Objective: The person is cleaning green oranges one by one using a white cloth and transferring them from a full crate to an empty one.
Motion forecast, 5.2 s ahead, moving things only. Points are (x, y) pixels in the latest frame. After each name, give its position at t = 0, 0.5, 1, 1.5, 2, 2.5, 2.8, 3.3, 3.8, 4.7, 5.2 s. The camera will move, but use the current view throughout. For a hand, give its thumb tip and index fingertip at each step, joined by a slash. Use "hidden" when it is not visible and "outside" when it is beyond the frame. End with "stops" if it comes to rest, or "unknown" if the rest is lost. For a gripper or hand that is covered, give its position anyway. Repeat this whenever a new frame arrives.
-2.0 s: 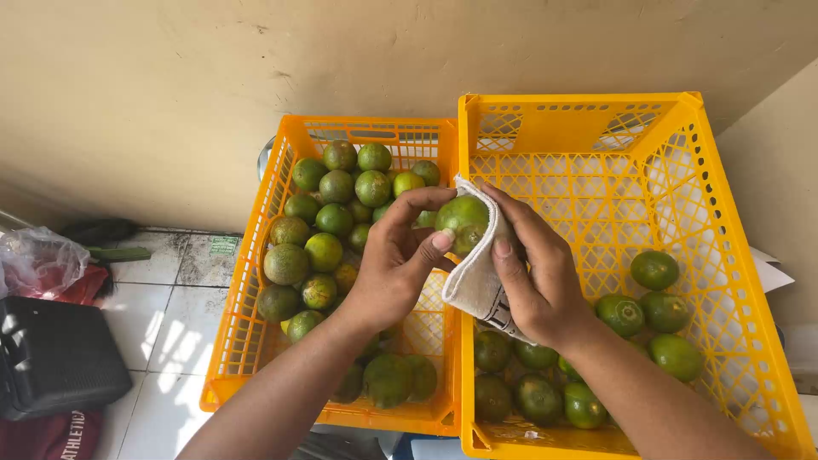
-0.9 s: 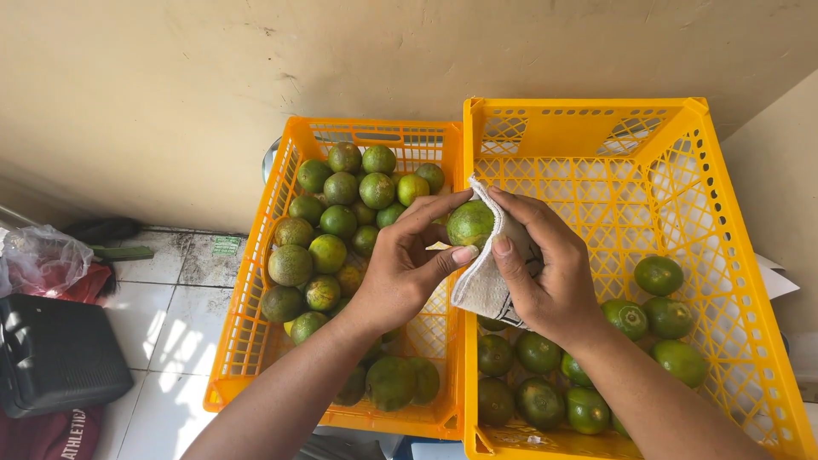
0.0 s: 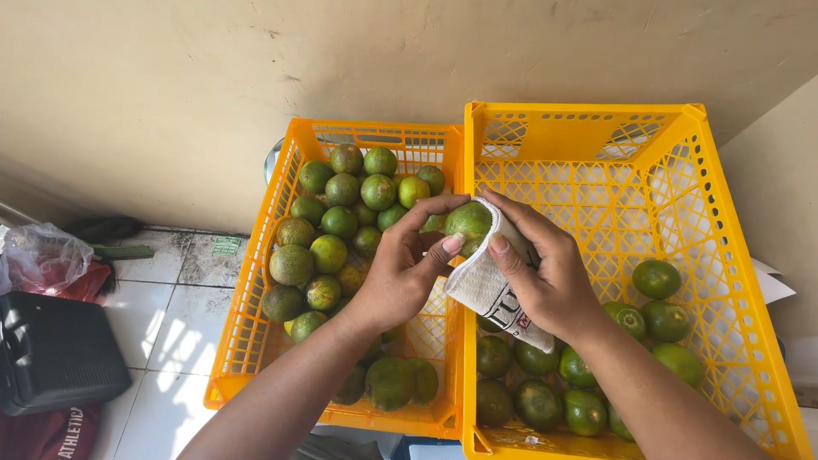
left hand: (459, 238)/(466, 202) (464, 239)/(481, 202) (453, 225)/(477, 203) (463, 242)/(469, 193) (457, 235)/(465, 202) (448, 231)/(457, 213) (463, 241)/(469, 194) (465, 243)/(467, 200) (431, 213)/(452, 213) (438, 222)/(454, 214) (445, 230)/(461, 203)
right hand: (497, 245)/(483, 198) (496, 247)/(473, 211) (493, 248)/(471, 214) (497, 240)/(489, 210) (494, 250)/(489, 216) (489, 254)/(481, 210) (499, 246)/(491, 205) (490, 250)/(491, 204) (476, 264)/(476, 217) (476, 262)/(481, 212) (484, 257)/(488, 217)

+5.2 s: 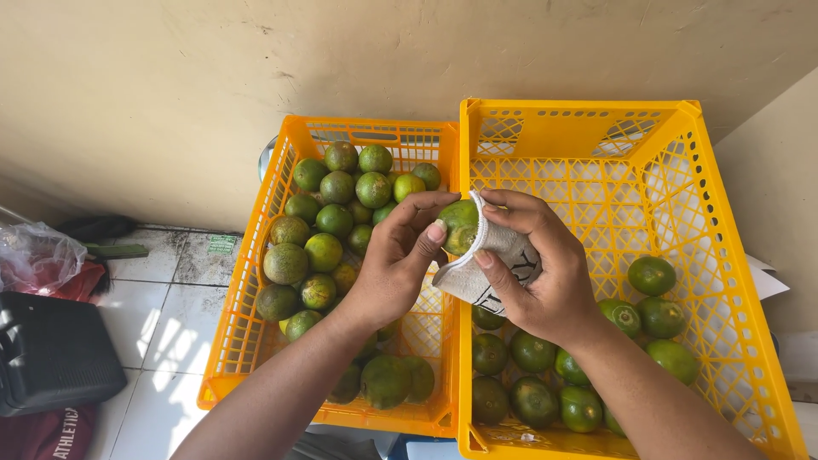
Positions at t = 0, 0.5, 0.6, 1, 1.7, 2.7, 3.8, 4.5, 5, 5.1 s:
left hand: (440, 224)/(456, 198) (455, 242)/(462, 189) (445, 229)/(447, 183) (451, 232)/(455, 191) (446, 235)/(445, 204) (463, 249)/(474, 200) (433, 221)/(441, 205) (439, 228)/(448, 202) (459, 244)/(463, 191) (452, 243)/(457, 190)
right hand: (479, 252)/(483, 211) (484, 243)/(488, 207) (484, 243)/(488, 207) (492, 240)/(493, 204) (481, 251)/(485, 212) (488, 244)/(486, 208) (472, 253)/(471, 215) (474, 253)/(472, 216) (487, 247)/(476, 210) (490, 246)/(478, 208)

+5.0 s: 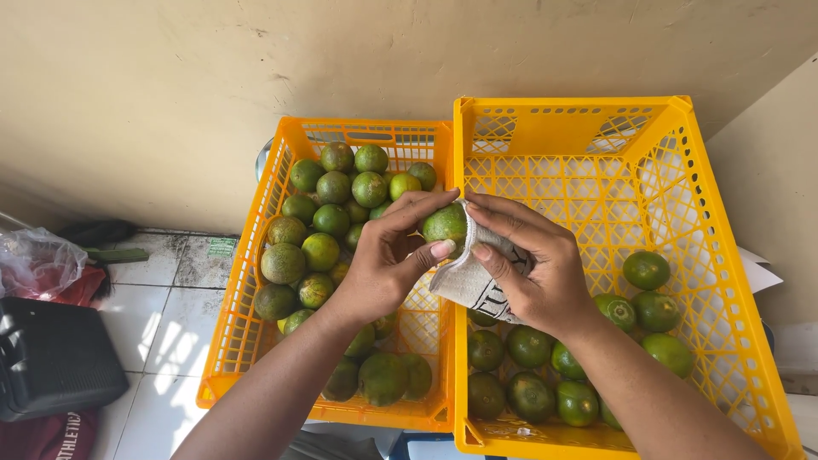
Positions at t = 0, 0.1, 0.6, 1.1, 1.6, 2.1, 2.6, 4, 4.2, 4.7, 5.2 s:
left hand: (452, 243)/(455, 190) (445, 242)/(450, 189) (453, 244)/(460, 191) (423, 213)/(452, 198) (453, 237)/(461, 192) (429, 221)/(445, 206) (454, 242)/(446, 184) (441, 228)/(456, 203) (445, 241)/(457, 191) (440, 239)/(455, 193) (449, 240)/(460, 204)
right hand: (480, 245)/(468, 209) (483, 244)/(470, 206) (487, 239)/(468, 202) (470, 256)/(462, 202) (472, 249)/(471, 195) (467, 254)/(463, 201) (476, 251)/(472, 197) (462, 260)/(462, 203) (466, 258)/(468, 197) (458, 259)/(458, 202) (455, 263)/(458, 202)

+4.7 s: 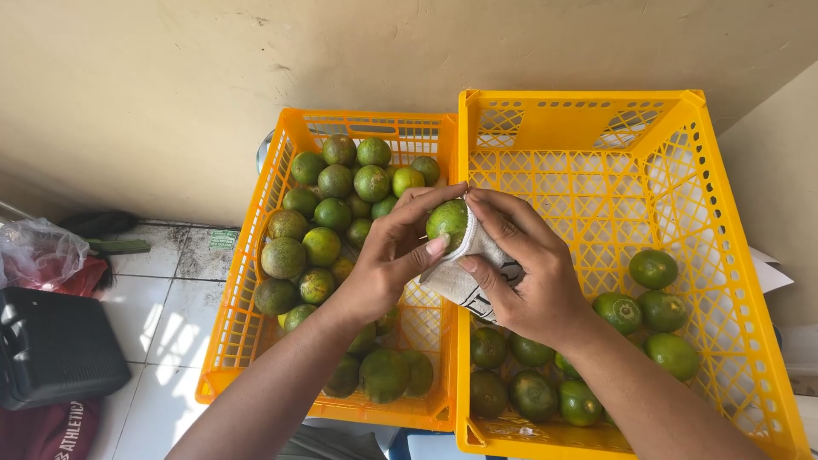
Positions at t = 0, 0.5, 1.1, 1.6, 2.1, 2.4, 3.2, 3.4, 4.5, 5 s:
left hand: (445, 235)/(460, 188) (453, 236)/(465, 200) (418, 209)/(441, 186) (428, 216)/(448, 188) (436, 216)/(453, 191) (435, 220)/(450, 193) (430, 215)/(451, 190) (428, 215)/(452, 189) (425, 209)/(444, 190) (453, 236)/(459, 194)
right hand: (463, 256)/(464, 198) (460, 260)/(463, 198) (472, 247)/(460, 208) (477, 246)/(468, 202) (472, 254)/(459, 208) (468, 255)/(459, 207) (468, 251)/(461, 202) (469, 250)/(463, 198) stops

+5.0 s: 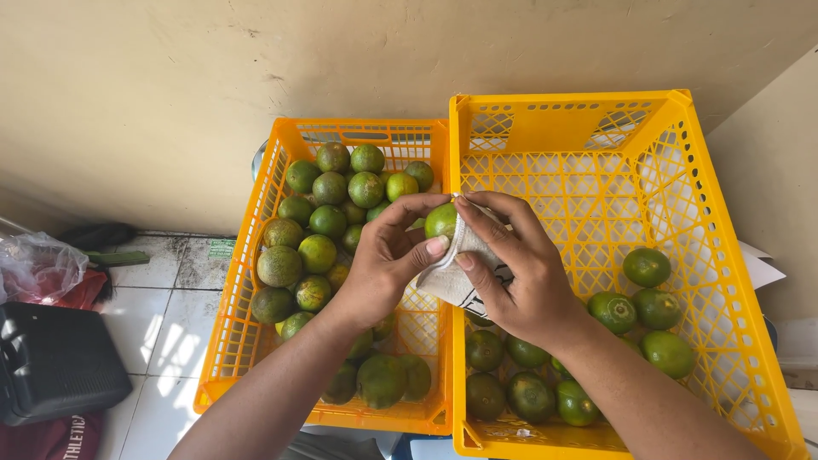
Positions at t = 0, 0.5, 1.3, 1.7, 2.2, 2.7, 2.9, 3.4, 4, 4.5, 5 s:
left hand: (442, 241)/(448, 199) (441, 241)/(448, 202) (448, 245)/(451, 208) (452, 245)/(452, 204) (441, 232)/(445, 195) (442, 242)/(448, 194) (422, 226)/(426, 203) (411, 218)/(432, 209) (414, 221)/(436, 200) (418, 219)/(443, 224) (428, 227)/(441, 206)

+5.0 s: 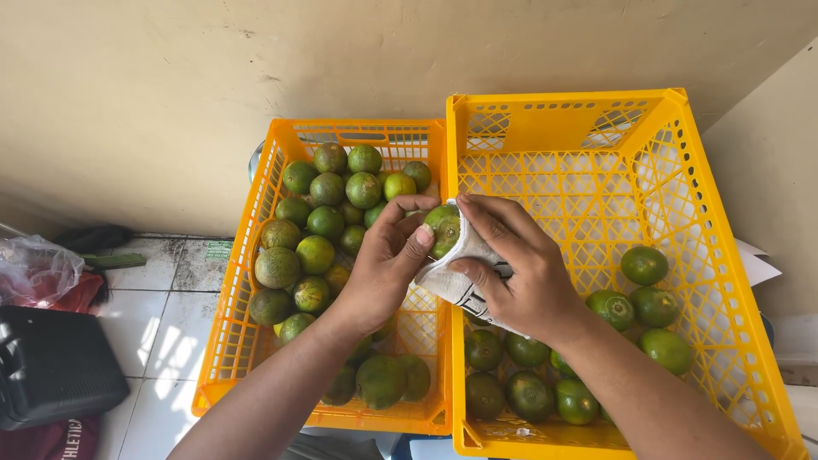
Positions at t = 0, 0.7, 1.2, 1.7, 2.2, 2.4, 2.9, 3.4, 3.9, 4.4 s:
white cloth with printed lettering: (461, 273) (462, 273) (483, 284) (468, 272) (455, 269) (462, 276) (456, 267) (460, 272) (465, 273) (457, 270)
left hand: (425, 226)/(438, 205) (407, 215)/(426, 204) (447, 240)/(462, 203) (443, 243)/(453, 203) (413, 217)/(432, 215) (444, 245)/(452, 211) (410, 220)/(425, 207) (416, 223)/(428, 199) (439, 243)/(446, 194) (414, 230)/(429, 187)
right hand: (455, 256)/(452, 199) (461, 251)/(457, 190) (486, 238)/(464, 184) (465, 252)/(461, 184) (446, 268)/(442, 200) (463, 258)/(458, 187) (450, 260)/(446, 197) (453, 257)/(457, 188) (453, 265)/(457, 187) (451, 267)/(453, 193)

